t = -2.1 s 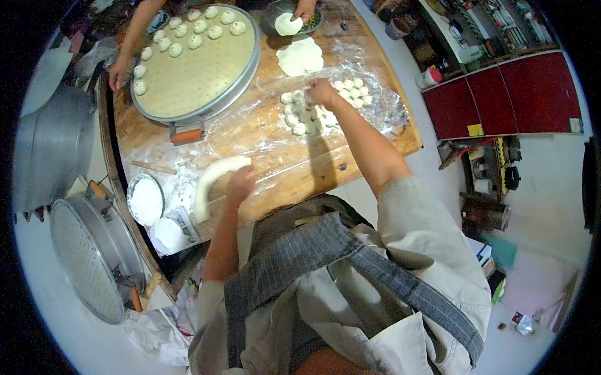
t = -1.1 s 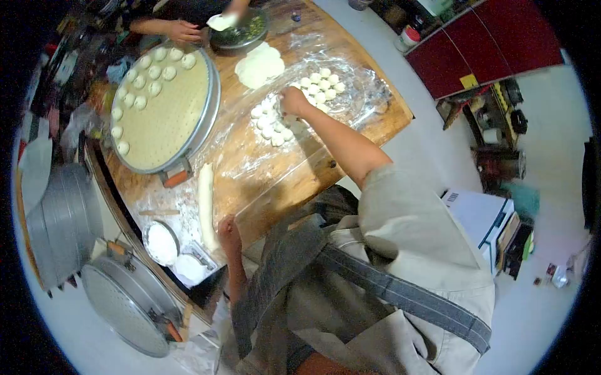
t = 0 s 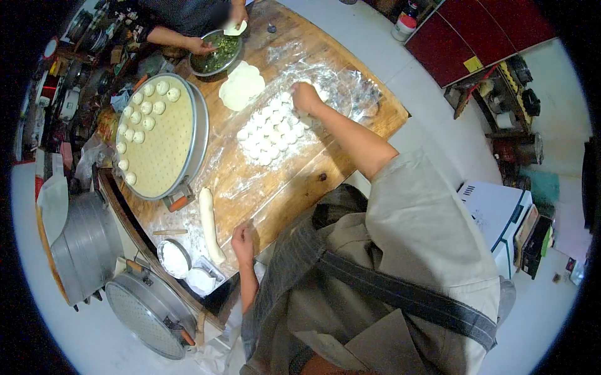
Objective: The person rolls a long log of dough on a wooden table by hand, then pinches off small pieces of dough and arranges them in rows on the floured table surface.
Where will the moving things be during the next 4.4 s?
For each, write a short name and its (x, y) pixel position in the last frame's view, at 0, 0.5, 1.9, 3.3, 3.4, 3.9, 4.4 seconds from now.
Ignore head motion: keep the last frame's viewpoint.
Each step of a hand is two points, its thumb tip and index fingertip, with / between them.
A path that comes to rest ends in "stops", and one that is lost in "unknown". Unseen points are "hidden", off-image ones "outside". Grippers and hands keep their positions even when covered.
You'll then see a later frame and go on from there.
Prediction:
left hand: (246, 230)/(248, 224) (256, 226)/(258, 219) (240, 246)/(240, 241) (224, 247)/(225, 242) (218, 234)/(220, 229) (255, 177)/(243, 162) (244, 218)/(235, 207)
right hand: (296, 99)/(291, 95) (324, 84)/(324, 81) (229, 181)/(228, 177) (200, 220)/(199, 216) (201, 208)/(197, 202) (247, 163)/(247, 158) (229, 193)/(229, 188)

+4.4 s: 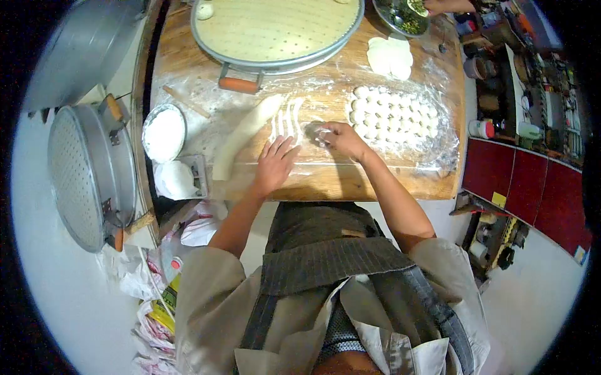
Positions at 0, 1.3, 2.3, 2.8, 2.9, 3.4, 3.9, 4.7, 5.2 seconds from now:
wooden rolling pin: (187, 102) (197, 108) (316, 127) hidden hidden hidden hidden (329, 160) (328, 161)
small dough piece: (359, 129) (359, 129) (359, 129) (360, 128) (344, 133) (335, 143) (327, 154) (308, 159) (309, 153)
left hand: (299, 160)/(300, 143) (211, 112)/(210, 120) (329, 147)/(325, 140) (361, 141)/(360, 125) (348, 139)/(346, 125) (337, 123)/(330, 103) (326, 150)/(326, 140) (307, 150)/(308, 145) (309, 142)/(308, 141)
right hand: (325, 132)/(322, 126) (260, 134)/(270, 134) (324, 145)/(329, 140) (340, 165)/(340, 157) (343, 168)/(343, 162) (343, 165)/(343, 155) (342, 147)/(342, 146) (335, 145)/(334, 144) (335, 147)/(334, 145)

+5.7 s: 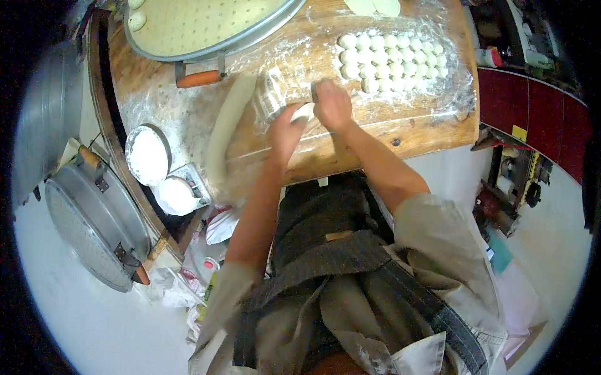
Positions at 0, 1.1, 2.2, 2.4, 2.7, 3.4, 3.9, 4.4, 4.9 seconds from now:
wooden rolling pin: (317, 99) hidden hidden (334, 84) (331, 82) (326, 82) (321, 87) (319, 88) (322, 84)
small dough piece: (303, 112) (311, 105) (430, 9) stops
small dough piece: (370, 85) hidden (325, 85) (320, 91) (314, 101) (300, 121) (304, 103) (303, 108) (294, 109)
left hand: (303, 114)/(299, 104) (327, 92)/(323, 84) (340, 89)/(330, 77) (314, 100)/(305, 85) (314, 81)/(307, 58) (298, 115)/(294, 107) (301, 105)/(302, 95) (302, 96)/(301, 92) (282, 98)/(279, 93)
right hand: (320, 95)/(320, 95) (331, 115)/(330, 110) (326, 115)/(326, 99) (326, 113)/(326, 97) (334, 118)/(330, 112) (326, 101)/(327, 99) (316, 87)/(316, 87) (315, 80)/(316, 81) (320, 92)/(320, 90)

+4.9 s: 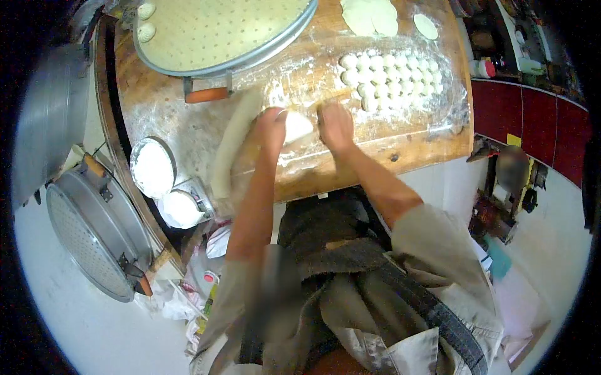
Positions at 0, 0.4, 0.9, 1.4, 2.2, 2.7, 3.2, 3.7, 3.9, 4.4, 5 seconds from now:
wooden rolling pin: (324, 103) (328, 98) hidden hidden (337, 122) hidden hidden hidden (315, 146) hidden hidden
small dough piece: (349, 78) (349, 78) (344, 81) (340, 85) (323, 131) (304, 136) (306, 118) (306, 121) (294, 136) (342, 92) (427, 29)
small dough piece: (296, 127) (299, 126) (427, 28) (427, 28) (427, 28) (427, 28) (427, 28) (427, 28) (427, 28) (427, 28) hidden
left hand: (286, 116)/(284, 111) (308, 115)/(306, 103) (342, 97)/(340, 84) (344, 94)/(339, 77) (322, 124)/(320, 116) (305, 134)/(305, 125) (307, 124)/(305, 112) (302, 117)/(302, 109) (284, 130)/(282, 122) (351, 90)/(347, 82) (349, 68)/(350, 47)
right hand: (323, 111)/(322, 109) (329, 123)/(328, 122) (324, 132)/(326, 118) (329, 127)/(328, 114) (331, 124)/(332, 121) (325, 114)/(326, 112) (317, 104)/(318, 102) (317, 97)/(317, 96) (327, 121)/(328, 121) (333, 133)/(332, 130) (329, 140)/(327, 128)

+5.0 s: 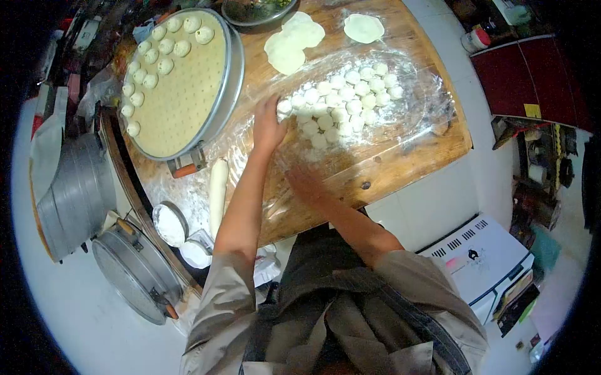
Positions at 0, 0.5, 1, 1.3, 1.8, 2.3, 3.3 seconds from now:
wooden rolling pin: hidden hidden (299, 181) (293, 175) (282, 164) (277, 161) (266, 154)
small dough piece: (284, 107) (287, 143) (290, 176) (279, 169) (274, 183) (272, 183) (264, 170)
left hand: (280, 116)/(273, 97) (282, 158)/(271, 141) (277, 167)/(271, 158) (275, 172)/(272, 162) (262, 178)/(264, 176) (261, 182)/(261, 174) (255, 177)/(252, 168)
right hand: (294, 183)/(290, 173) (297, 181)/(295, 177) (294, 173)/(295, 172) (278, 160)/(278, 157) (283, 171)/(284, 169) (282, 171)/(284, 170) (272, 157)/(271, 152)

